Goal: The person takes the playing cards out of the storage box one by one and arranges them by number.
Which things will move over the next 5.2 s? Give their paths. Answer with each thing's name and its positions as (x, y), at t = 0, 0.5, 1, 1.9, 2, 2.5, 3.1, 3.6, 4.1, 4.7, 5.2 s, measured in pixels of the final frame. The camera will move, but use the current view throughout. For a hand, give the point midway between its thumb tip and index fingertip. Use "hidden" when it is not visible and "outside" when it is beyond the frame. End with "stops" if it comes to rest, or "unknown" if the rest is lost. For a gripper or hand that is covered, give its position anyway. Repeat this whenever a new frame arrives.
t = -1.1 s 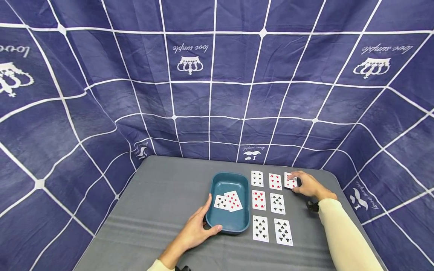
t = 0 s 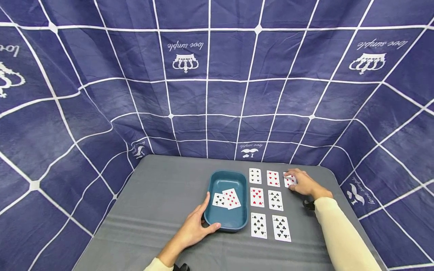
ten of diamonds playing card: (231, 199) (231, 199) (231, 199) (231, 201) (231, 201) (233, 202) (234, 204) (233, 203) (231, 203) (232, 194) (254, 196)
right hand: (286, 183) (268, 182) (239, 190) (221, 204) (222, 205) (223, 206) (224, 205) (225, 206) (224, 210) (224, 196) (249, 199)

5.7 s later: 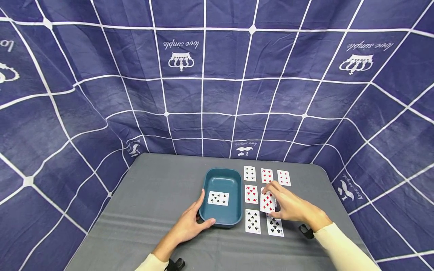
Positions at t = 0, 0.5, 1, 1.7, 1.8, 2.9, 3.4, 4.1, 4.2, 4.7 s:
ten of diamonds playing card: (268, 200) (285, 214) (294, 223) (296, 225) (297, 226) stops
right hand: (266, 207) (283, 221) (293, 232) (295, 235) (295, 235) (271, 215) (245, 204) (217, 200) (215, 201) (215, 206)

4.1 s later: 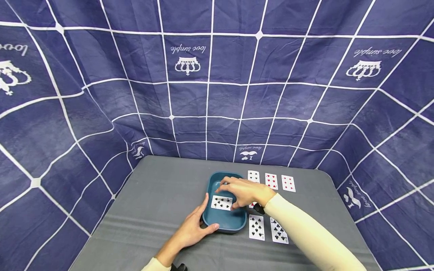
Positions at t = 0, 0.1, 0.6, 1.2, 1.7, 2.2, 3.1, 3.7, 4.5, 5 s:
eight of spades playing card: (222, 202) (222, 202) (221, 204) (221, 204) (222, 204) (221, 202) (232, 192) (253, 190) (278, 197) (291, 201)
right hand: (221, 204) (219, 206) (219, 210) (219, 210) (219, 210) (218, 208) (227, 197) (248, 194) (273, 200) (287, 206)

